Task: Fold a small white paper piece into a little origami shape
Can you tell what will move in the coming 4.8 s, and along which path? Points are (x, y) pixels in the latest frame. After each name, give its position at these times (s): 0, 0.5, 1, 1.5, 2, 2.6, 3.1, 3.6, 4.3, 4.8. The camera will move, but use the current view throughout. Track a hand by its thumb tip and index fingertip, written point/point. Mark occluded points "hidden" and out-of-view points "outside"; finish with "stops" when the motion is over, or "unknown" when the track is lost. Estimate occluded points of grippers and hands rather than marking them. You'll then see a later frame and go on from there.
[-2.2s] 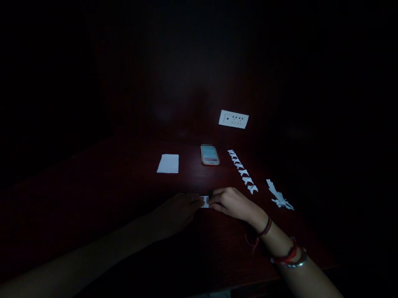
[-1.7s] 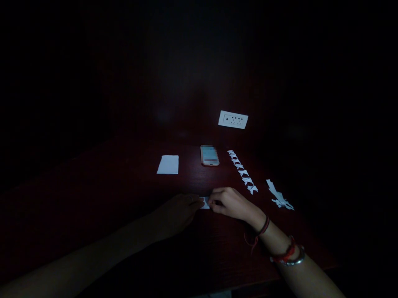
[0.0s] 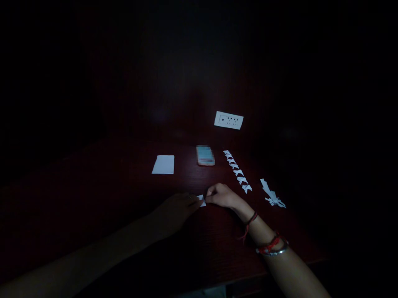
left hand: (189, 212)/(203, 204) (187, 208)/(204, 202) (186, 208)/(204, 203) (181, 208)/(200, 202) (183, 213)/(200, 204) (180, 210)/(199, 201) (181, 209)/(199, 203) (180, 208)/(200, 203) (183, 207)/(200, 204) (183, 212)/(199, 206)
right hand: (207, 200)/(207, 202) (208, 200)/(208, 199) (211, 204)/(203, 206) (213, 199)/(204, 199) (204, 204)/(202, 203) (203, 203)/(200, 204) (204, 204)/(202, 205) (203, 204)/(202, 204) (202, 205)/(201, 205) (204, 210)/(197, 208)

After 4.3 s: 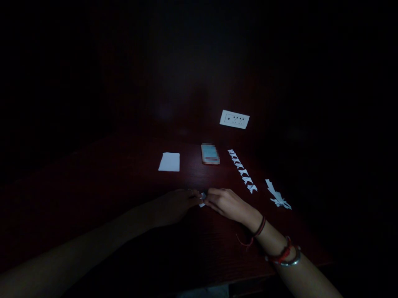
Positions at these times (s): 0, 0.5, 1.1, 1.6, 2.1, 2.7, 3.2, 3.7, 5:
left hand: (189, 205)/(206, 202) (190, 209)/(205, 204) (188, 207)/(205, 204) (189, 206)/(206, 204) (186, 207)/(204, 204) (190, 211)/(205, 208) (191, 212)/(205, 208) (189, 215)/(207, 207) (192, 215)/(209, 204)
right hand: (208, 203)/(207, 204) (210, 208)/(203, 206) (215, 205)/(207, 206) (213, 209)/(209, 210) (216, 208)/(213, 210) (215, 203)/(208, 202) (212, 203)/(211, 199) (212, 202)/(211, 199) (212, 205)/(209, 207)

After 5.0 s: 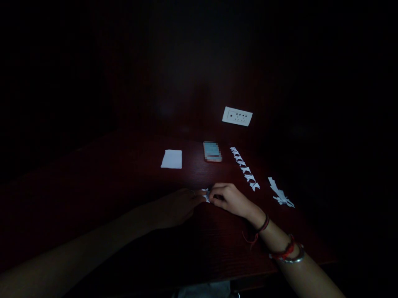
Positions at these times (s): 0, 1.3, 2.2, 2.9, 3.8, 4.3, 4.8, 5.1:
left hand: (194, 209)/(211, 199) (193, 204)/(210, 197) (192, 204)/(209, 198) (195, 187)/(199, 189) (195, 195)/(198, 195) (193, 196)/(202, 199) (188, 198)/(200, 203) (186, 198)/(200, 201)
right hand: (213, 201)/(210, 202) (216, 199)/(208, 200) (217, 201)/(214, 201) (216, 204)/(206, 201) (211, 205)/(200, 198) stops

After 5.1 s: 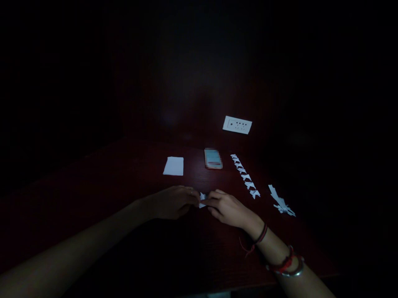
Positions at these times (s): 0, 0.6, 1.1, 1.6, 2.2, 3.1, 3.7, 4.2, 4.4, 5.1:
left hand: (188, 206)/(201, 209) (187, 209)/(191, 215) (190, 208)/(205, 207) (186, 208)/(205, 209) (189, 213)/(207, 207) (192, 210)/(210, 208) (188, 213)/(208, 208) stops
right hand: (212, 210)/(202, 205) (212, 207)/(204, 202) (213, 209)/(203, 205) (210, 209)/(204, 205) (210, 208)/(206, 206) (213, 203)/(211, 205) (211, 204)/(211, 205) (211, 206)/(208, 206) stops

